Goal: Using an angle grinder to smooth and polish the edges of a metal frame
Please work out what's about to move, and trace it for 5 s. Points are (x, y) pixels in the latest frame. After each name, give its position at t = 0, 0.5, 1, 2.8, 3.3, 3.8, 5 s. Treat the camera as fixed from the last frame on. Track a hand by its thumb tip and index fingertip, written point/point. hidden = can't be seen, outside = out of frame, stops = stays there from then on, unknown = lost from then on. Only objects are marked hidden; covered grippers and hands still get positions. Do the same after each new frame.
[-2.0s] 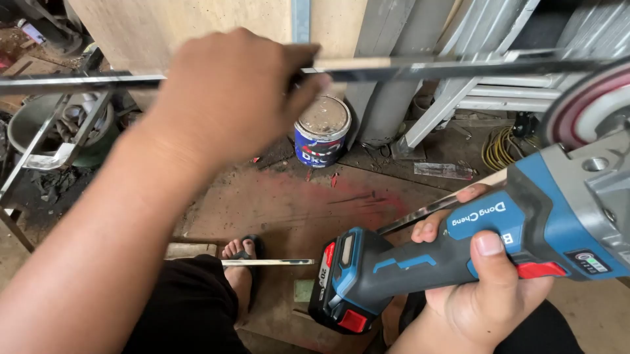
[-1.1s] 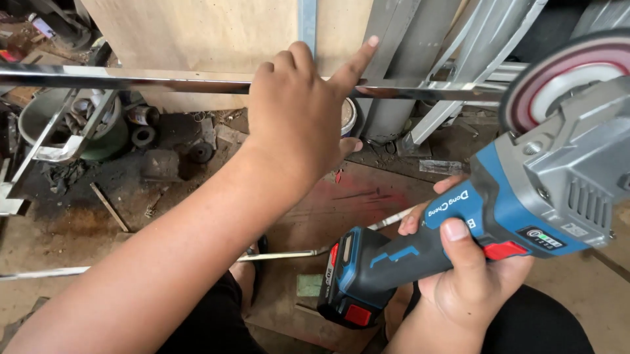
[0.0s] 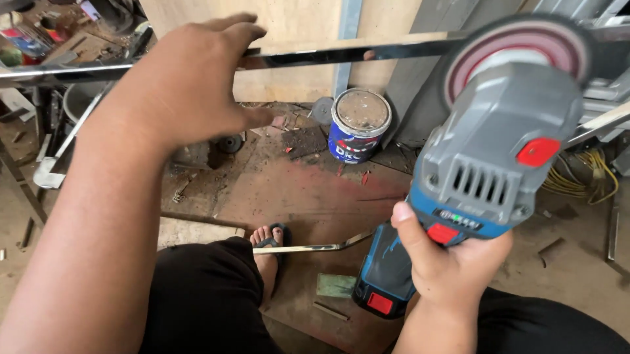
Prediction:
blue and gray cordless angle grinder: (468, 192) (390, 162) (366, 160) (629, 313) (629, 207) outside outside
shiny metal tube frame: (315, 56) (292, 59) (289, 60) (378, 47) (381, 65) (390, 46) (438, 208)
left hand: (270, 120)/(257, 26) (259, 134)/(260, 35) (255, 132)/(261, 43) (305, 105)/(265, 62) (311, 128)/(309, 8) (313, 113)/(247, 92) (297, 262)/(265, 190)
right hand: (404, 204)/(436, 196) (340, 178)/(359, 170) (318, 181)/(341, 166) outside (557, 226)/(593, 171) (542, 226)/(583, 176) (591, 264)/(606, 284)

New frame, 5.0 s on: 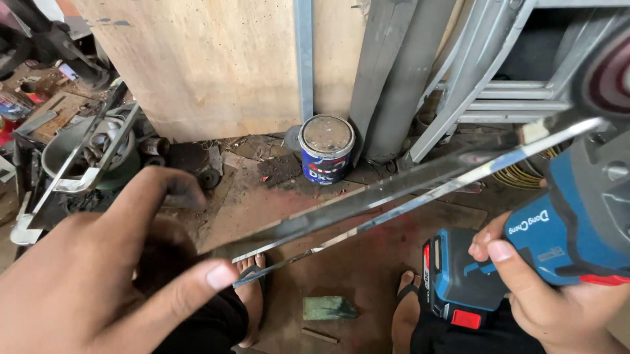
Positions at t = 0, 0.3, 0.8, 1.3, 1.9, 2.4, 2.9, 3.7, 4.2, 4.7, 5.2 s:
blue and gray cordless angle grinder: (571, 216) (595, 239) (484, 197) (359, 58) (383, 158) (359, 160) (358, 157) (361, 157) (326, 166) (337, 158) (336, 156)
shiny metal tube frame: (354, 204) (360, 212) (293, 97) (275, 86) (275, 76) (275, 89) (275, 90) (281, 89) (264, 94) (263, 86) (259, 85)
left hand: (233, 263)/(205, 206) (240, 279)/(221, 244) (236, 165)/(182, 136) (263, 129)/(209, 130) (269, 141)/(222, 96) (263, 153)/(205, 119) (261, 172)/(210, 117) (260, 174)/(199, 130) (260, 178)/(206, 120) (257, 185)/(203, 122) (252, 193)/(202, 121)
right hand: (493, 236)/(507, 251) (514, 253)/(540, 227) (416, 240)/(422, 241) (307, 77)/(336, 83) (382, 202)/(331, 215) (363, 206)/(337, 188) (357, 199)/(345, 165) (359, 194)/(335, 179) (332, 201)/(309, 198) (337, 192)/(315, 193) (333, 187)/(313, 186)

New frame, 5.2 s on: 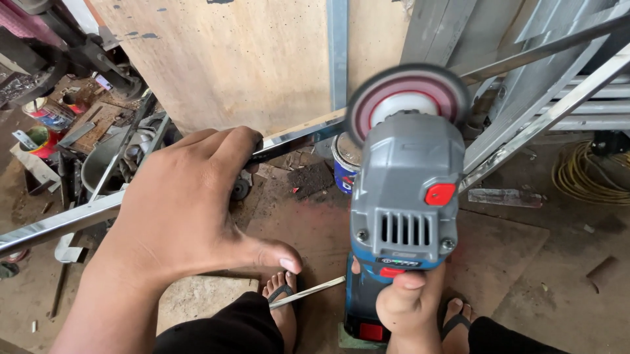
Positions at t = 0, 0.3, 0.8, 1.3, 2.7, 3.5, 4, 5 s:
blue and gray cordless angle grinder: (402, 216) (345, 228) (379, 222) (424, 212) (390, 224) (406, 217) (382, 219) (340, 229)
shiny metal tube frame: (305, 132) (272, 146) (290, 138) (305, 134) (307, 139) (321, 132) (307, 135) (271, 148)
left hand: (300, 278)/(235, 176) (286, 275)/(238, 173) (294, 265)/(235, 175) (296, 263)/(234, 180) (298, 274)/(235, 176) (297, 266)/(243, 164) (295, 265)/(241, 164) (288, 262)/(249, 156)
right hand: (407, 273)/(368, 244) (367, 290)/(349, 275) (385, 284)/(350, 262) (431, 274)/(387, 233) (406, 288)/(406, 209) (426, 280)/(397, 224) (400, 285)/(399, 203) (361, 287)/(347, 234)

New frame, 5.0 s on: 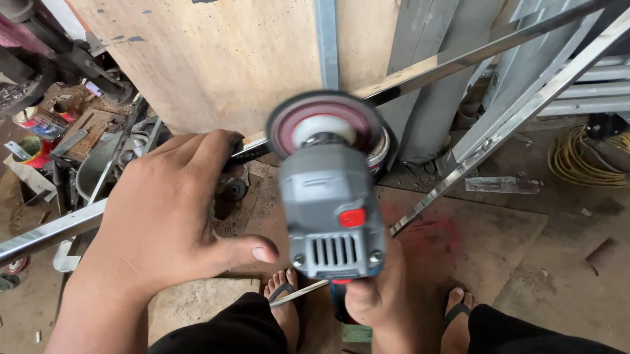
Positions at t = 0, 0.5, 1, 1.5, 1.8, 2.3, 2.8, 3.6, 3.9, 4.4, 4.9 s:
blue and gray cordless angle grinder: (332, 226) (322, 229) (354, 221) (269, 253) (367, 222) (443, 206) (525, 234) (475, 205) (461, 201) (434, 203) (443, 199)
shiny metal tube frame: (256, 148) (211, 156) (166, 168) (306, 124) (153, 176) (264, 146) (311, 135) (315, 140) (314, 139) (319, 131) (317, 133)
left hand: (277, 263)/(235, 157) (138, 237)/(189, 67) (11, 218)/(116, 38) (161, 102)/(154, 27) outside/(112, 42) (229, 257)/(222, 180) (148, 269)/(177, 212) (276, 217)/(201, 210) (314, 221)/(250, 149) (287, 211)/(251, 144) (283, 217)/(251, 150)
right hand: (354, 284)/(341, 230) (341, 292)/(332, 223) (353, 291)/(326, 248) (287, 324)/(283, 264) (367, 296)/(354, 230) (453, 272)/(382, 253) (535, 305)/(453, 253) (499, 274)/(473, 217) (475, 275)/(466, 218) (441, 268)/(424, 209) (448, 266)/(456, 204)

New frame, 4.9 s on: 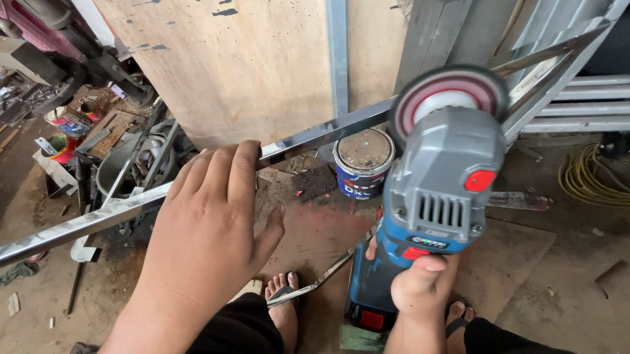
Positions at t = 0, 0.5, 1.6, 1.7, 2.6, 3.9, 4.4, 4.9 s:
blue and gray cordless angle grinder: (433, 202) (385, 210) (400, 211) (407, 210) (374, 214) (411, 206) (384, 211) (418, 199)
shiny metal tube frame: (315, 136) (307, 137) (310, 136) (307, 137) (295, 141) (328, 128) (319, 134) (323, 129)
left hand: (282, 209)/(256, 148) (277, 211)/(253, 141) (323, 256)/(250, 140) (324, 258)/(251, 141) (322, 265)/(248, 140) (314, 252)/(249, 137) stops
right hand: (433, 263)/(447, 207) (392, 272)/(356, 263) (402, 270)/(364, 249) (408, 269)/(364, 251) (385, 274)/(352, 267) (418, 264)/(369, 247) (394, 270)/(362, 239) (425, 259)/(374, 214)

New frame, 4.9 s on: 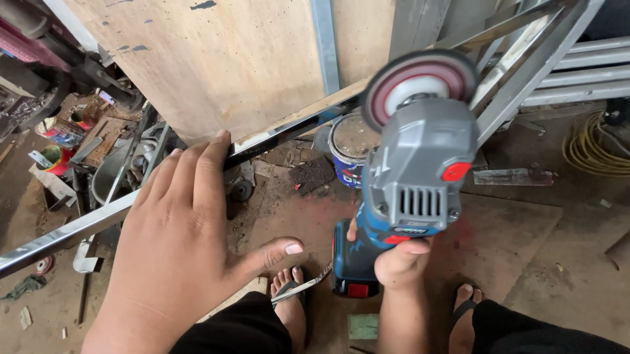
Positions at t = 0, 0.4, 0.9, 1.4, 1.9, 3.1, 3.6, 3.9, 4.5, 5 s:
blue and gray cordless angle grinder: (411, 187) (412, 188) (425, 179) (388, 192) (396, 187) (364, 194) (340, 201) (363, 191) (339, 198) (327, 205)
shiny metal tube frame: (300, 120) (300, 122) (303, 120) (298, 121) (299, 120) (287, 122) (258, 136) (271, 126) (254, 139) (243, 142)
left hand: (301, 251)/(221, 134) (301, 252)/(221, 135) (303, 254)/(221, 136) (300, 248)/(221, 134) (300, 244)/(223, 133) (295, 239)/(220, 129) (287, 251)/(221, 130) (294, 248)/(218, 127) (299, 263)/(215, 128) (287, 265)/(217, 132)
right hand: (422, 250)/(367, 205) (421, 250)/(359, 213) (429, 243)/(355, 210) (399, 252)/(346, 211) (406, 249)/(346, 216) (371, 255)/(336, 230) (354, 261)/(344, 192) (372, 255)/(332, 238) (350, 264)/(325, 228) (344, 266)/(327, 229)

